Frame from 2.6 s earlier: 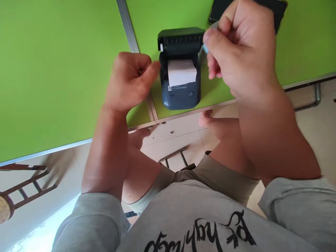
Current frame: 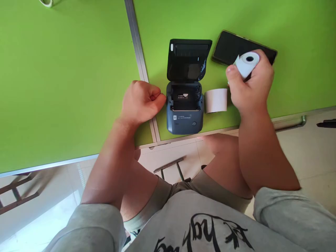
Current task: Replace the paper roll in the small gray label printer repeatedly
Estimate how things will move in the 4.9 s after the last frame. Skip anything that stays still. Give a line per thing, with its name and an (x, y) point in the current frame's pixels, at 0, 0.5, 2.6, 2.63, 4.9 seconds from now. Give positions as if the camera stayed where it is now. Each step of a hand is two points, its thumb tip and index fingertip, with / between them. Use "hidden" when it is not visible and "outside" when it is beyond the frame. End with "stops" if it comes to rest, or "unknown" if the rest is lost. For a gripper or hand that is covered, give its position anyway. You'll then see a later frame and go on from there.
thin white paper roll with wide black core: (216, 100) (216, 100) (216, 84) (216, 84) (181, 84)

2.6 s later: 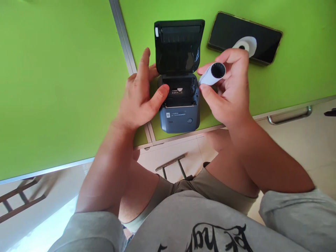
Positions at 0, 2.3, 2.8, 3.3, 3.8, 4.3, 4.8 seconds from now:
small gray label printer: (179, 99) hidden hidden (177, 106) (175, 104) stops
thin white paper roll with wide black core: (213, 74) (172, 78) (174, 97) (172, 95) (171, 94) (170, 93) (174, 96)
right hand: (198, 86)/(212, 66) (175, 84)/(182, 87) (183, 100)/(190, 103) unknown

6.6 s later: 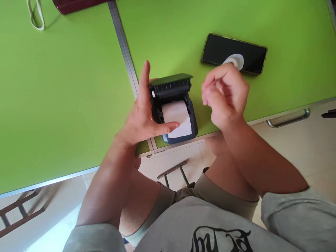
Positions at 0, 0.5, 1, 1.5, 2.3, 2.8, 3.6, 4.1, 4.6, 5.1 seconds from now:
thin white paper roll with wide black core: (175, 115) (178, 126) (178, 126) (178, 126) (178, 126) (178, 126) (175, 111) (214, 92) (199, 87) (200, 87)
left hand: (181, 131)/(161, 65) (167, 106)/(168, 87) (173, 109)/(165, 90) (183, 143)/(154, 103) (185, 145)/(159, 110) (186, 142)/(155, 109) stops
right hand: (202, 88)/(201, 94) (176, 108)/(174, 90) (177, 101)/(172, 91) (183, 91)/(177, 90) (176, 119)/(170, 91) (182, 91)/(181, 82) (179, 107)/(172, 105) (196, 97)/(204, 98) (194, 95)/(194, 81) (215, 80)/(231, 45)

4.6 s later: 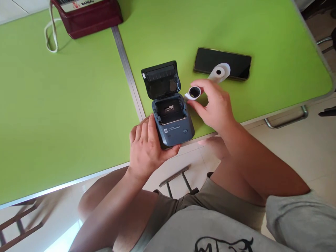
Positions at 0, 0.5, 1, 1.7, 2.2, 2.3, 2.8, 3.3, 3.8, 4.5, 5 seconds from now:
thick white paper roll with small core: (218, 74) (218, 74) (221, 75) (168, 107) (169, 119) (173, 117) (177, 128) stops
left hand: (181, 144)/(155, 114) (182, 145)/(154, 115) (182, 145)/(154, 115) (183, 144)/(155, 114) (182, 145)/(171, 120) (182, 146)/(172, 121) (182, 146)/(175, 125) (183, 145)/(166, 115) (183, 145)/(165, 116) (181, 147)/(157, 114) (181, 147)/(160, 115)
right hand: (189, 101)/(188, 88) (208, 86)/(217, 56) (209, 84)/(223, 61) (176, 105)/(171, 109) (175, 124)/(179, 132) (180, 110)/(177, 115) (186, 84)/(186, 72) (178, 110)/(197, 115) (175, 113)/(200, 115) (178, 104)/(200, 121) (179, 106)/(199, 119)

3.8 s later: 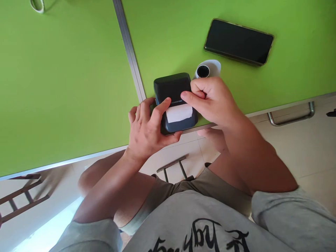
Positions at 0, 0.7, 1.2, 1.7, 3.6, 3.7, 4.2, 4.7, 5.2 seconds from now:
thick white paper roll with small core: (179, 113) (179, 113) (179, 113) (179, 113) (238, 54) (234, 59) (229, 49) (221, 52) (221, 52)
left hand: (183, 133)/(166, 99) (181, 134)/(158, 96) (181, 134)/(161, 98) (183, 133)/(161, 98) (183, 130)/(158, 95) (184, 131)/(158, 95) (184, 130)/(157, 96) stops
right hand: (178, 96)/(205, 100) (183, 85)/(205, 106) (184, 87)/(205, 104) (185, 105)/(204, 99) (218, 65)/(228, 56) (216, 69)/(226, 59) (217, 68)/(229, 38) (201, 86)/(197, 60) (196, 84)/(203, 47)

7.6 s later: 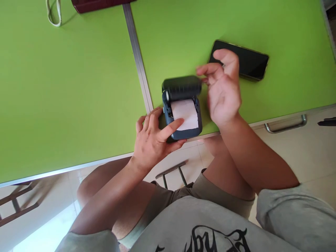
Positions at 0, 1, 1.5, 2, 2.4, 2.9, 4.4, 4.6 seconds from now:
thin white paper roll with wide black core: (184, 112) (186, 122) (186, 122) (186, 122) (186, 122) (183, 110) (210, 89) (210, 89)
left hand: (185, 140)/(181, 119) (188, 138)/(166, 106) stops
right hand: (214, 81)/(211, 59) (187, 96)/(183, 89) (189, 97)/(184, 87) (187, 116)/(185, 87) (196, 84)/(192, 85) (189, 105)/(178, 98) (234, 79)/(236, 64) (215, 84)/(221, 65)

